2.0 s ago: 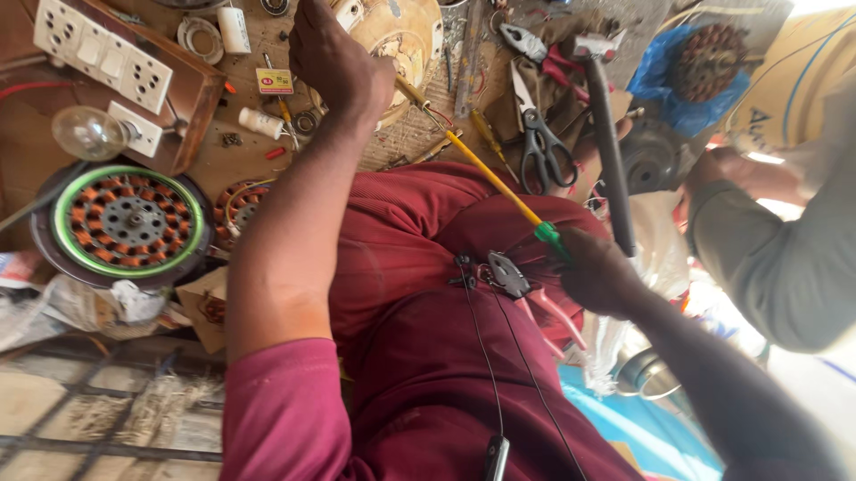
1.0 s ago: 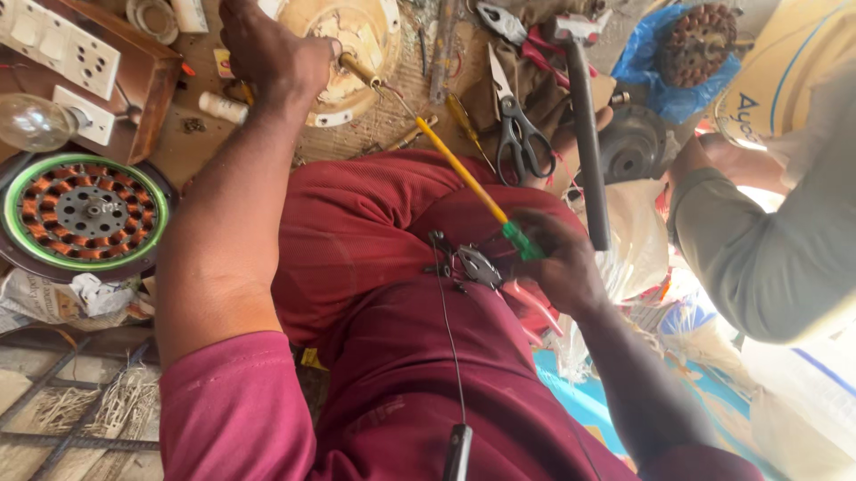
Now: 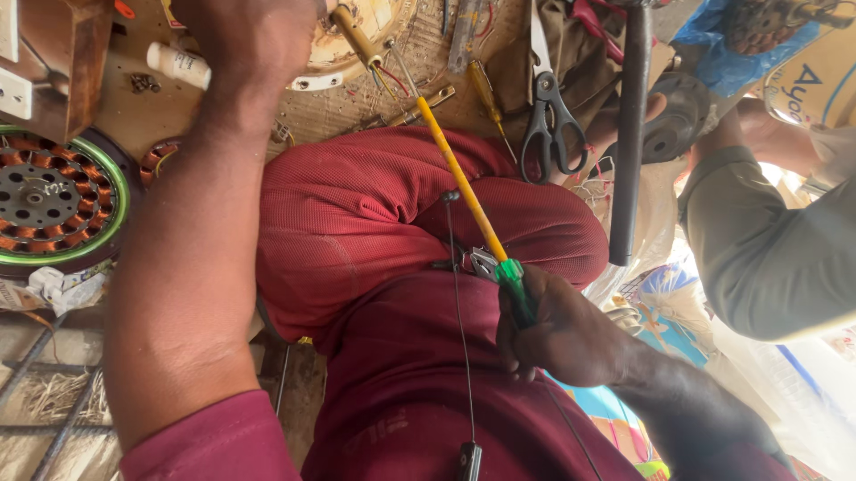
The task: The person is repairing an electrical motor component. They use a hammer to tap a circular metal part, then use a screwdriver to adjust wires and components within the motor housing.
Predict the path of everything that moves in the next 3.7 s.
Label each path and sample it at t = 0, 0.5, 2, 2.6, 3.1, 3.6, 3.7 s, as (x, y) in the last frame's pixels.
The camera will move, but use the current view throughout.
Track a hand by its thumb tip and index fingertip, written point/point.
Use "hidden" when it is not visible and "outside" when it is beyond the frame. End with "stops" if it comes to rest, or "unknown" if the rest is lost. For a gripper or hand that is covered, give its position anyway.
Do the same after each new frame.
long yellow screwdriver with green handle: (469, 198) (500, 210) (495, 231) (483, 217) (459, 204) (488, 224) (484, 216)
cream round motor housing with shaft: (338, 3) (334, 6) (331, 27) hidden hidden (337, 21) (331, 18)
right hand: (515, 349)/(511, 315) (566, 331)/(536, 294) (563, 341)/(531, 295) (527, 320)/(529, 310) (511, 347)/(498, 317) (541, 330)/(517, 294) (528, 317)/(509, 276)

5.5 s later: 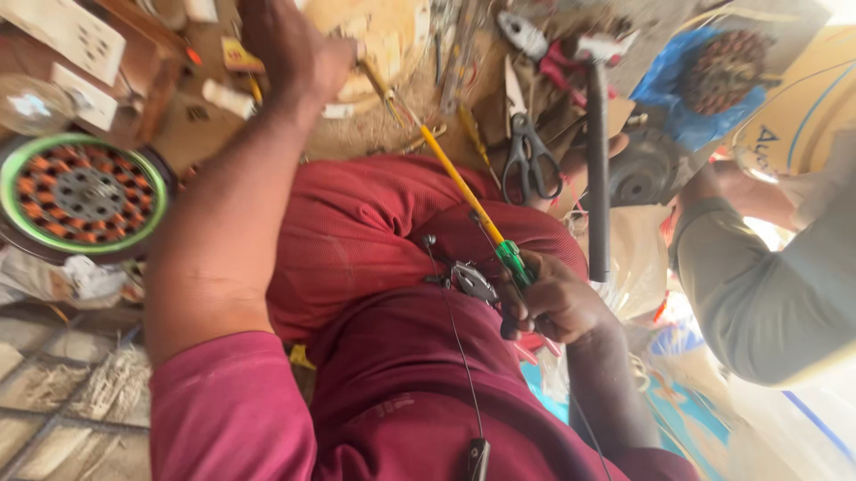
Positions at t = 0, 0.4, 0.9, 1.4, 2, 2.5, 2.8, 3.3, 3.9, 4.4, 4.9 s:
long yellow screwdriver with green handle: (469, 196) (596, 223) (665, 217) (524, 209) (509, 211) (509, 210) (507, 209) (506, 209) (521, 203) (506, 207) (514, 205)
cream round motor housing with shaft: (361, 43) (402, 73) (445, 85) (395, 50) stops
left hand: (344, 33)/outside (406, 118)/(354, 45) (424, 125)/(402, 67) (397, 85)/outside (392, 67)/outside (390, 68)/outside (390, 68)/outside (385, 68)/outside (384, 69)/outside (384, 65)/outside (378, 66)/outside
right hand: (511, 310)/(501, 281) (580, 335)/(586, 318) (644, 311)/(625, 309) (555, 296)/(570, 267) (542, 287)/(553, 260) (541, 289)/(553, 261) (541, 288)/(552, 260) (533, 290)/(553, 263) (559, 257)/(563, 259) (541, 263)/(532, 276) (548, 266)/(565, 253)

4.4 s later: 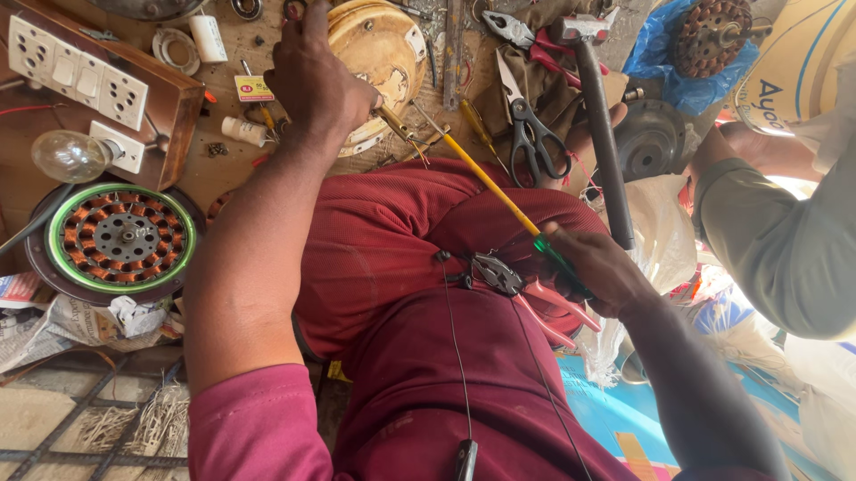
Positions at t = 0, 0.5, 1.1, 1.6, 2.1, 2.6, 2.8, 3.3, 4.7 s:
left hand: (365, 89)/(319, 3) (360, 92)/(318, 12) (360, 90)/(319, 13) (368, 92)/(321, 12) (367, 93)/(320, 11) (360, 91)/(324, 16) (354, 82)/(315, 13) (344, 52)/(337, 9) unknown
right hand: (544, 240)/(540, 258) (550, 239)/(565, 226) (546, 256)/(549, 231) (543, 259)/(546, 233) (547, 257)/(549, 233) (544, 260)/(552, 229) (543, 257)/(546, 234) (549, 254)/(543, 243) (540, 302)/(524, 275)

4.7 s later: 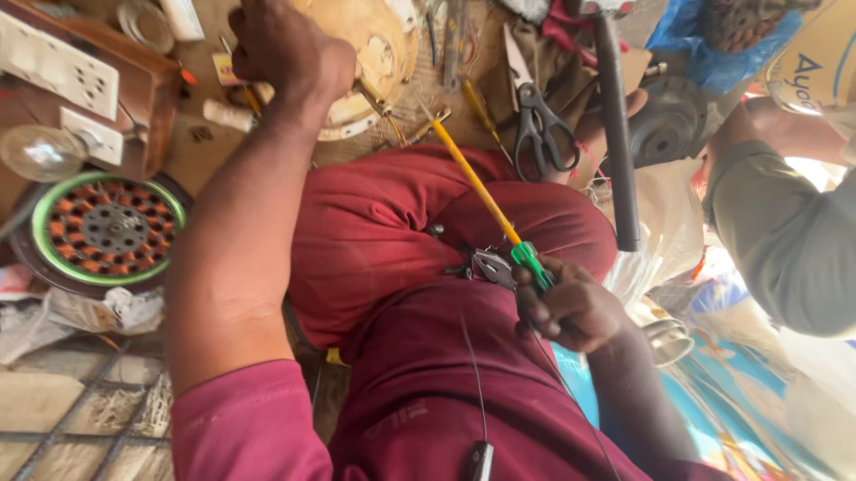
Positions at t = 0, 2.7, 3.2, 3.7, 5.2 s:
long yellow screwdriver with green handle: (484, 194) (483, 195) (492, 179) (495, 178) (473, 194)
right hand: (539, 305)/(521, 273) (527, 291)/(519, 254) (533, 270)/(543, 218) (538, 266)/(547, 220) (526, 310)/(521, 295)

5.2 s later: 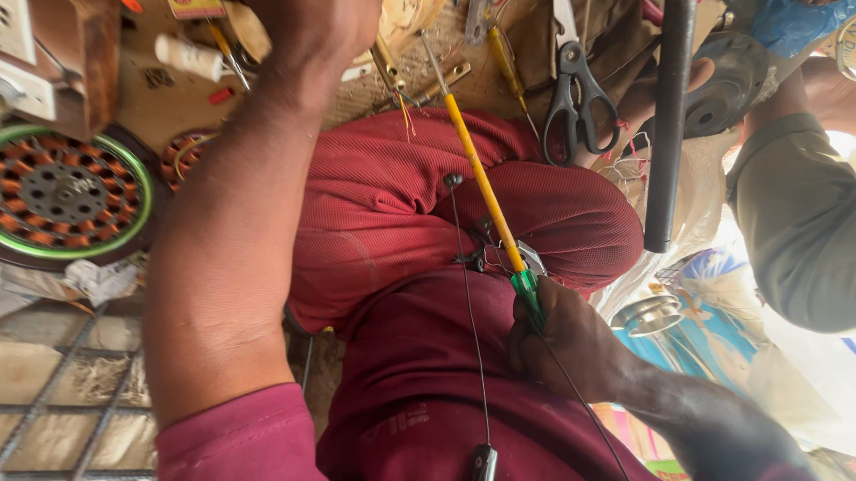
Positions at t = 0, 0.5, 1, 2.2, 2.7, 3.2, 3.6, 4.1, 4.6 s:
long yellow screwdriver with green handle: (490, 198) (495, 182) (521, 198) (478, 187) (487, 173) (509, 201) (709, 244) (670, 203) (533, 196)
cream round motor housing with shaft: hidden hidden outside hidden hidden outside (471, 92) (516, 14) (350, 33)
right hand: (533, 342)/(530, 324) (541, 348)/(528, 307) (554, 319)/(551, 273) (519, 344)/(512, 309) (526, 333)/(512, 289) (554, 336)/(537, 302) (654, 346)/(661, 327) (614, 307)/(632, 270) (582, 279)/(591, 246)

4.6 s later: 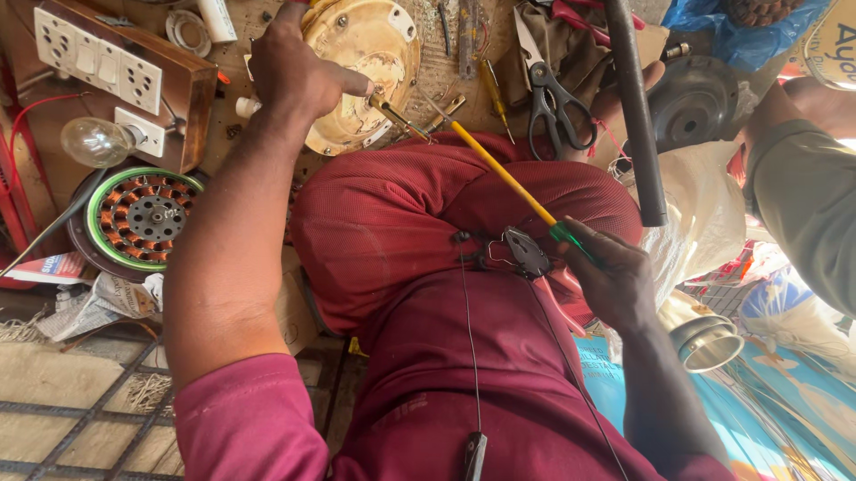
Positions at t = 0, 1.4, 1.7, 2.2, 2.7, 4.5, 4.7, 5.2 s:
long yellow screwdriver with green handle: (508, 180) (502, 179) (506, 173) (491, 188) (489, 184) (494, 148) (484, 167) (488, 157)
left hand: (372, 84)/(321, 9) (372, 75)/(319, 2) (346, 60)/outside (332, 31)/(324, 14) (345, 42)/(312, 20) (338, 53)/(296, 29) (332, 51)/(295, 24) (339, 57)/(296, 24)
right hand: (566, 248)/(570, 219) (564, 223)/(549, 235) (560, 243)/(561, 210) (562, 238)/(542, 231) (534, 266)/(536, 233) (591, 274)/(563, 242) (553, 272)/(523, 237) (542, 233)/(543, 194)

